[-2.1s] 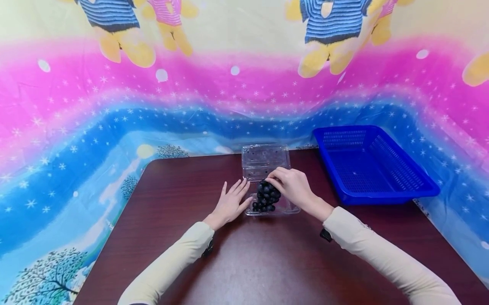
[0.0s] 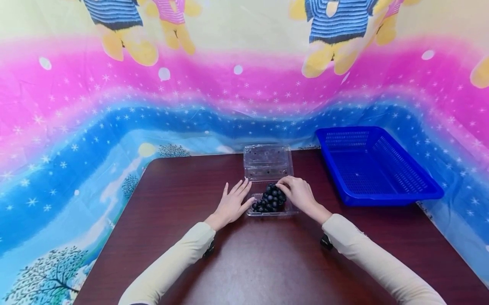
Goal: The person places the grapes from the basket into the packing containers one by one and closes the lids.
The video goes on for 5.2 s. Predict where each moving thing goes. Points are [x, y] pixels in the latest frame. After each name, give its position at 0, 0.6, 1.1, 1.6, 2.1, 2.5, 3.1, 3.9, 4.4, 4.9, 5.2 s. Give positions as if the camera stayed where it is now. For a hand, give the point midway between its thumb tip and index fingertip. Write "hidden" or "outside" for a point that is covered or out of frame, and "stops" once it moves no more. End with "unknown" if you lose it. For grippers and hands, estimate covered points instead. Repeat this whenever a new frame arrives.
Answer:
right hand: [279, 185] [281, 184] [286, 184] [287, 183] [288, 181] [290, 181] [292, 182] [295, 178] stops

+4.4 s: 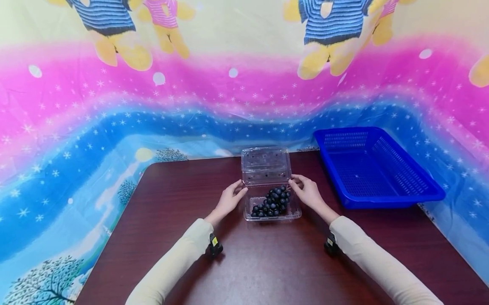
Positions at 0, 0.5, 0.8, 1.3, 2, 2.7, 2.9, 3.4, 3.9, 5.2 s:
left hand: [246, 184] [246, 184] [246, 184] [246, 182] [247, 181] [247, 180] [247, 179] [247, 176] [246, 172] [246, 164]
right hand: [293, 179] [294, 177] [294, 178] [293, 179] [293, 177] [293, 175] [293, 174] [293, 170] [293, 167] [293, 159]

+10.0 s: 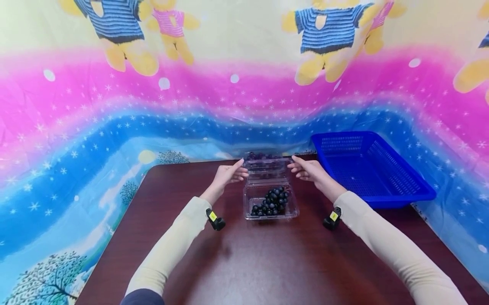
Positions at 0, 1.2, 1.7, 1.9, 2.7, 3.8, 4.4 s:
left hand: [247, 166] [246, 165] [247, 167] [247, 169] [247, 178] [247, 188] [247, 193]
right hand: [293, 162] [292, 164] [292, 166] [293, 167] [293, 177] [294, 185] [293, 189]

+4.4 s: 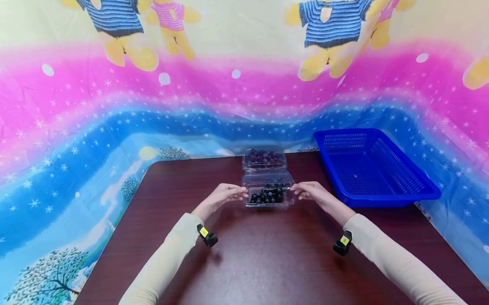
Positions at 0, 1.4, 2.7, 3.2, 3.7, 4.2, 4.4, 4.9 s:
left hand: [248, 191] [248, 201] [246, 199] [247, 201] stops
right hand: [296, 187] [295, 197] [298, 194] [296, 200] [294, 203] stops

